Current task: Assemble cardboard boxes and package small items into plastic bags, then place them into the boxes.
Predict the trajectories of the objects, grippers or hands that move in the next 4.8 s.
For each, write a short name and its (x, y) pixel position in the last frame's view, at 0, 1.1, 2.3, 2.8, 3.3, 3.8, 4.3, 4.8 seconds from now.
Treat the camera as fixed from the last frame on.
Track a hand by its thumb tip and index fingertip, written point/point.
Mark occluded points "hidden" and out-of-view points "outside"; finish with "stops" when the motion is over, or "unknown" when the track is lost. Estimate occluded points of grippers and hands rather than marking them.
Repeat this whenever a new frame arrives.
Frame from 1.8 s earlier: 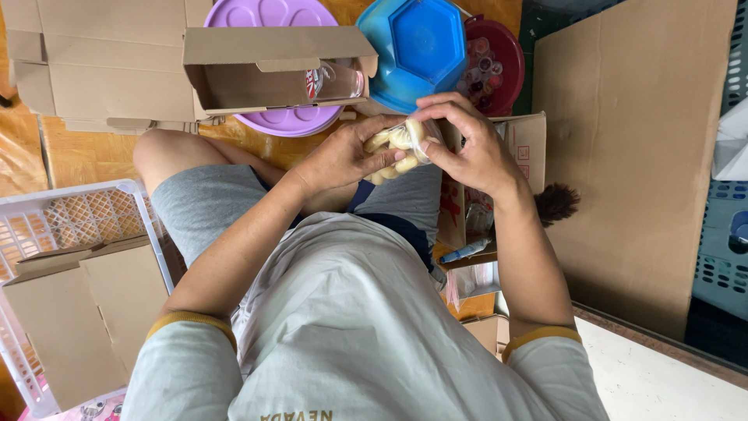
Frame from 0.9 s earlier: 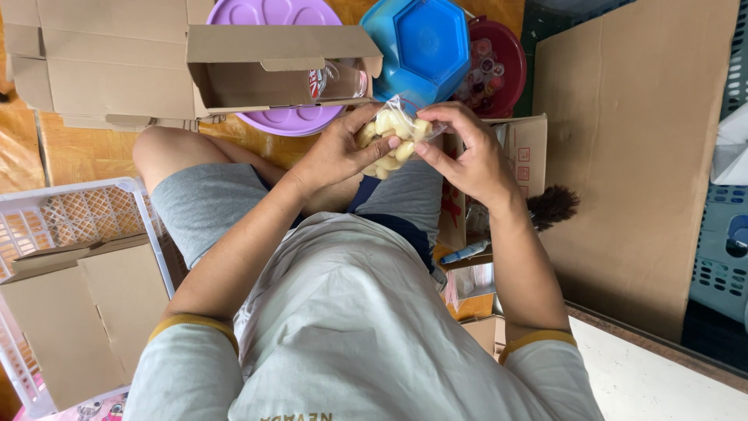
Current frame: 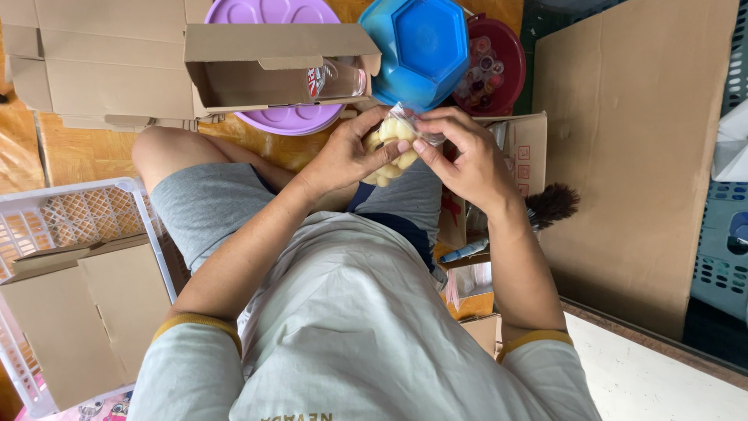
clear bag of pale yellow snacks: (392, 143) (390, 139) (398, 141) (395, 147) (394, 149) (395, 155) (374, 175) (263, 87)
left hand: (411, 147)/(411, 119) (395, 125)/(400, 112) (376, 106)/(377, 109) (375, 112)/(372, 115) (388, 121)/(388, 114) (391, 124)/(387, 123) (354, 144)/(349, 148) (217, 88)/(218, 103)
right hand: (413, 142)/(410, 127) (431, 130)/(428, 105) (441, 125)/(442, 123) (436, 127)/(435, 124) (436, 134)/(436, 130) (437, 131)/(434, 129) (404, 139)/(407, 137) (400, 154)/(395, 158)

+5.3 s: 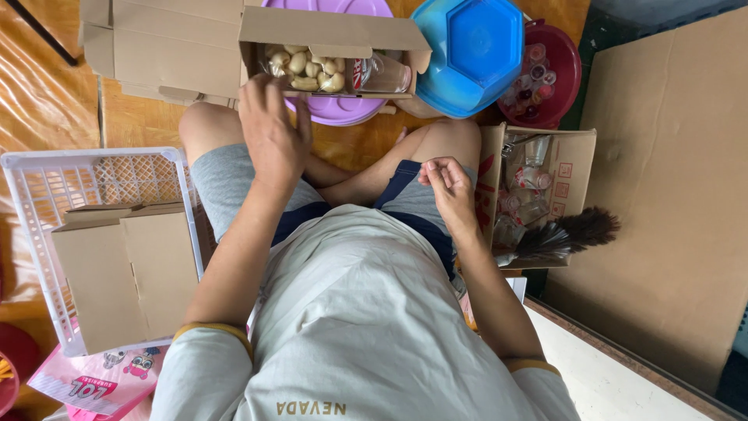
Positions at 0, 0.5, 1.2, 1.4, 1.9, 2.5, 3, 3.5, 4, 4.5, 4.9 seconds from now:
clear bag of pale yellow snacks: (304, 69) (306, 68) (310, 83) (310, 83) (310, 83) (310, 83) (310, 83) hidden hidden hidden hidden
left hand: (297, 96)/(286, 79) (327, 99)/(322, 78) (254, 72)/(253, 51) (261, 81)/(258, 66) (331, 101)/(301, 57) (309, 44)/(308, 39) (308, 59)/(305, 51) (341, 97)/(311, 58) (335, 87)/(330, 72) (327, 79)/(329, 78) (323, 89)/(336, 87)
right hand: (429, 164)/(425, 168) (437, 159)/(436, 158) (427, 98)/(423, 67) (417, 105)/(418, 78) (409, 110)/(416, 78) (377, 94)/(382, 66) (365, 96)/(378, 62) (398, 98)/(406, 73) (397, 100)/(405, 74) (365, 95)/(366, 77) (366, 92)/(361, 84)

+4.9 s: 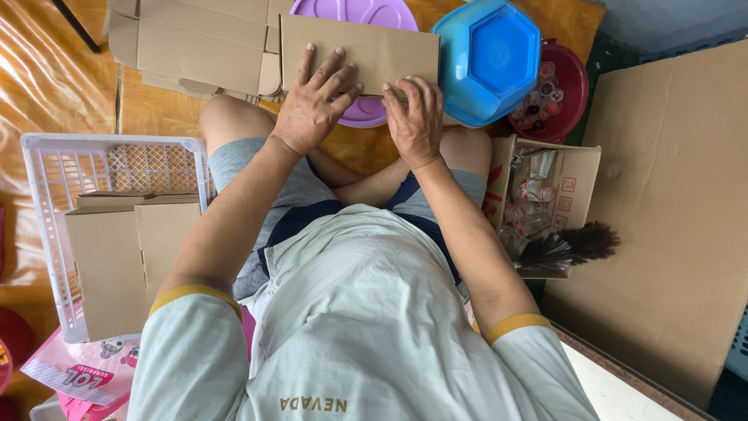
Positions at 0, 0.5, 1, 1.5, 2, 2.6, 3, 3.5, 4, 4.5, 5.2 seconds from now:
brown cardboard mailer box: (360, 56) (362, 57) (361, 59) (370, 73) (344, 74) (145, 160) (91, 258) (159, 280) (162, 270) (171, 260) (171, 260)
brown cardboard mailer box: (201, 23) (201, 23) (201, 23) (201, 23) (201, 23) (201, 23) (201, 23) (201, 23) (201, 23) (201, 23) outside
left hand: (345, 88)/(359, 87) (346, 88)/(360, 88) (344, 91)/(359, 88) (350, 116)/(318, 103) (360, 101)/(333, 90) (124, 144)/(107, 117) (87, 269)/(72, 248) (155, 290)/(143, 274) (154, 278)/(138, 265) (269, 88)/(254, 87) (279, 97)/(264, 67)
right hand: (387, 94)/(384, 86) (393, 100)/(395, 91) (414, 87)/(413, 87) (418, 107)/(419, 122) (384, 138)/(394, 133) (408, 148)/(406, 140) (404, 149)/(400, 145) (400, 150)/(397, 148) (405, 151)/(403, 147) (447, 156)/(474, 137) (442, 157)/(463, 141)

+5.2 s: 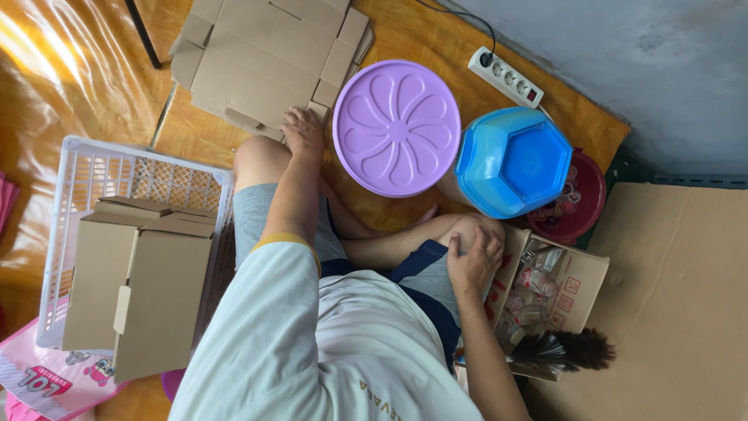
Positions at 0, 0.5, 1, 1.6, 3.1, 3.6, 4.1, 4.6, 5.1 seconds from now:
brown cardboard mailer box: (269, 49) (268, 46) (279, 28) (320, 47) (624, 297) (624, 299) (633, 314) (669, 371) outside
feather duster with blue handle: (542, 352) (542, 352) (542, 352) (542, 352) (563, 322) (591, 336) (606, 364) outside outside
left hand: (311, 141)/(304, 111) (302, 118)/(297, 117) (273, 78)/(269, 84) outside (494, 268)/(489, 252) (500, 266)/(499, 267) (500, 268)/(512, 232) (532, 311)/(551, 304) (584, 342)/(572, 331)
right hand: (455, 237)/(478, 227) (456, 234)/(478, 226) (454, 233)/(478, 226) (459, 243)/(473, 232) (518, 375)/(522, 375) (541, 358)/(533, 359) (550, 348)/(531, 351) (605, 389)/(605, 403) outside

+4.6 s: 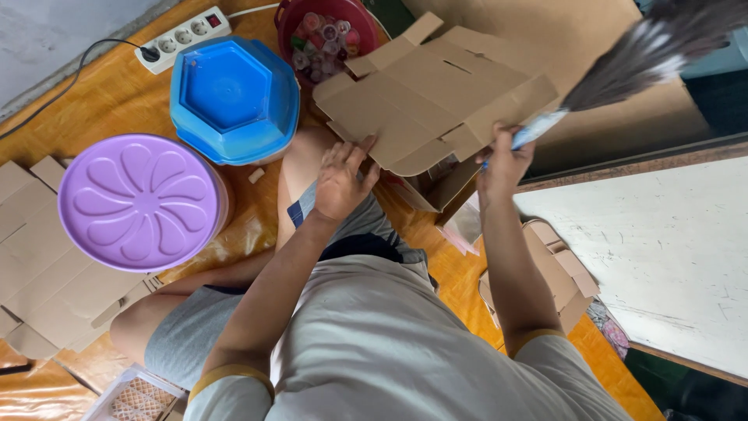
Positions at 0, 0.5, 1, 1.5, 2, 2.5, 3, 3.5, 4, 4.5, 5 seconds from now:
brown cardboard mailer box: (430, 99) (484, 74) (412, 116) (412, 119) (408, 120) (331, 85) (368, 78) (324, 139) (226, 209) (204, 251) (192, 249)
feather duster with blue handle: (625, 64) (708, 96) (390, 148) (419, 141) (478, 122) (464, 136) (466, 130) stops
left hand: (377, 163)/(375, 143) (414, 138)/(412, 135) (364, 152)/(362, 160) (363, 150)/(363, 155) (366, 146)/(368, 146) (324, 127)/(333, 119) (362, 191)/(389, 168) (338, 278)/(318, 228) (40, 277)/(118, 220) (81, 297)/(66, 267) (51, 287)/(64, 273)
right hand: (498, 124)/(511, 131) (613, 116)/(587, 125) (448, 201)/(455, 190) (459, 198)/(470, 201) (473, 189)/(477, 200) (421, 185)/(422, 206) (537, 146)/(473, 112) (414, 140)/(424, 128) (308, 138)/(300, 110) (244, 161)/(230, 139) (236, 146)/(217, 129)

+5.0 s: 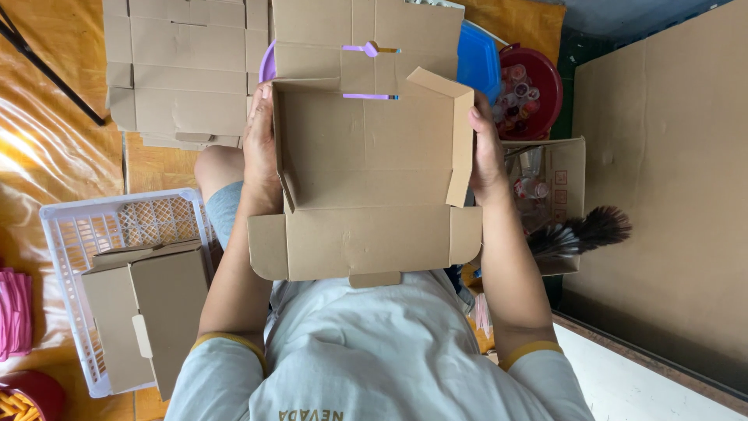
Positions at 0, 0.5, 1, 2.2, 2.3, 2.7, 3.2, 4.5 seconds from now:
brown cardboard mailer box: (369, 152) (374, 156) (374, 163) (369, 38) (396, 52) (434, 110) (415, 133) (405, 134)
left hand: (268, 91)/(283, 90) (275, 77)/(284, 55) (278, 77)/(292, 73) (323, 86)/(302, 60) (354, 115)/(329, 94) (247, 108)/(301, 67) (315, 104)/(345, 121) (241, 91)/(315, 93)
right hand: (473, 113)/(460, 90) (486, 100)/(464, 97) (491, 87)/(459, 82) (485, 150)/(493, 137) (447, 163)/(481, 132) (512, 152)/(514, 127) (530, 138)/(485, 130) (526, 134)/(525, 133)

